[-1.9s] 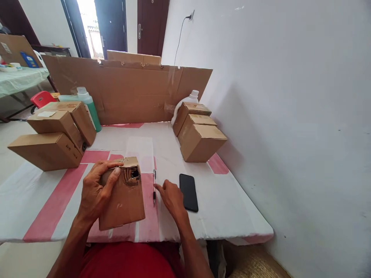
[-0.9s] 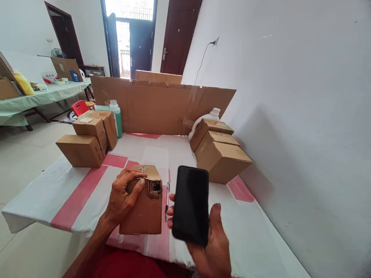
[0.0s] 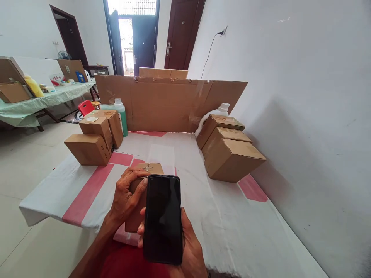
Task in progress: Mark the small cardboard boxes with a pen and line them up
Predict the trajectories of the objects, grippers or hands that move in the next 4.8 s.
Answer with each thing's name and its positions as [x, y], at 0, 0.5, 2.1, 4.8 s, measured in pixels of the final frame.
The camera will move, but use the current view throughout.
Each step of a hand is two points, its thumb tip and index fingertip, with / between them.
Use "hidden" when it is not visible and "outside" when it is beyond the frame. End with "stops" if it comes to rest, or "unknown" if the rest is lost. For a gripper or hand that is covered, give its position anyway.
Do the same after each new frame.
cardboard box with torn corner: [139, 198] [148, 199] [149, 184] [235, 173]
flat cardboard box with black ring and printed text: [89, 150] [89, 150] [89, 150] [95, 157]
black smartphone: [163, 219] [185, 209] [188, 191] [188, 191]
left hand: [146, 179]/[150, 177] [144, 176]/[148, 173] [125, 176]/[132, 173] [90, 171]/[94, 167]
right hand: [180, 205]/[148, 206] [202, 199]/[174, 197] [161, 190]/[161, 179] [112, 167]/[113, 159]

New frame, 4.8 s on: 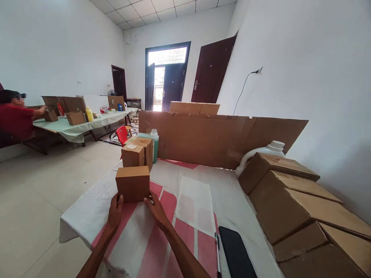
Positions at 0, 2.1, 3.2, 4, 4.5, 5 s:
flat cardboard box with black ring and printed text: [133, 184] [195, 210] outside outside outside outside
pen with black grip: [218, 253] [218, 253] [218, 253] [232, 277] outside outside
left hand: [123, 195]/[125, 191] [191, 219]/[190, 191] [170, 247]/[161, 222] [184, 275]/[170, 227] outside/[171, 228] outside/[171, 228]
right hand: [144, 196]/[145, 187] [210, 231]/[208, 216] [213, 246]/[200, 255] outside [202, 271]/[199, 269] [199, 273]/outside

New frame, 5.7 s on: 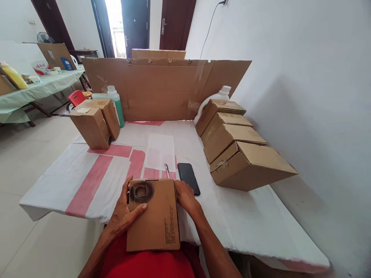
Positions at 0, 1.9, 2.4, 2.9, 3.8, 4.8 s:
flat cardboard box with black ring and printed text: [153, 215] hidden [151, 220] [146, 200] [154, 202] [249, 184]
black smartphone: [188, 178] [158, 206] [163, 205] [189, 182] stops
right hand: [172, 188]/[175, 192] [170, 198]/[147, 204] [175, 195]/[154, 199] [195, 173]/[195, 186] [177, 221]/[182, 196] unknown

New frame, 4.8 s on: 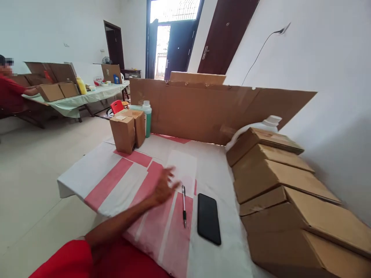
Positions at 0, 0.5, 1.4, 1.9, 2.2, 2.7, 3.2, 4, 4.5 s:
narrow cardboard box with white label: [123, 134] [126, 132] [165, 175] [166, 180] [170, 182] [174, 167] [163, 200] [158, 221] [171, 234]
left hand: [181, 180]/[174, 166] [125, 135]/[124, 134] [147, 199]/[149, 187] [159, 215]/[160, 192] [158, 207]/[159, 182] [155, 163]/[157, 153] [154, 171]/[155, 164] [160, 188]/[160, 175] [157, 191]/[161, 180]

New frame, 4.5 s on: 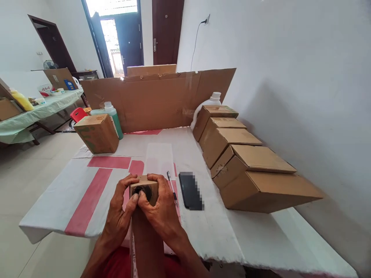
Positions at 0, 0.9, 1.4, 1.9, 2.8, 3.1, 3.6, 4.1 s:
narrow cardboard box with white label: [147, 228] [146, 230] [146, 231] [144, 230] [146, 231] [146, 231] [143, 246] [141, 263]
black smartphone: [191, 191] [191, 191] [191, 191] [191, 191] [187, 190] [191, 188] [145, 210] [140, 207]
pen with black grip: [172, 186] [192, 175] [179, 196] [186, 167] [164, 191] [164, 191] hidden hidden
left hand: [135, 192]/[137, 180] [152, 206]/[143, 176] [155, 205]/[146, 176] [146, 203]/[137, 176] stops
right hand: [140, 192]/[145, 178] [179, 185]/[181, 190] [151, 195]/[151, 194] [171, 181]/[173, 186] [182, 193]/[191, 191] [189, 188]/[188, 181] [164, 193]/[137, 206] [161, 194]/[135, 203]

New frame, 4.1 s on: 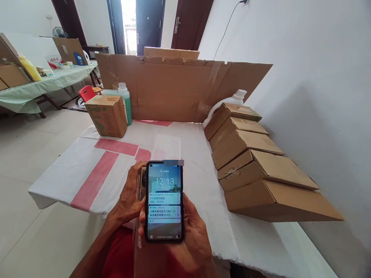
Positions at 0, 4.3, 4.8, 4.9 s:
cardboard box with green print: [107, 116] hidden [105, 123] [107, 135]
black smartphone: [165, 202] hidden hidden [194, 188]
right hand: [178, 189]/[150, 193] [133, 145]/[136, 140] [120, 159]/[126, 145] [121, 180]/[126, 160]

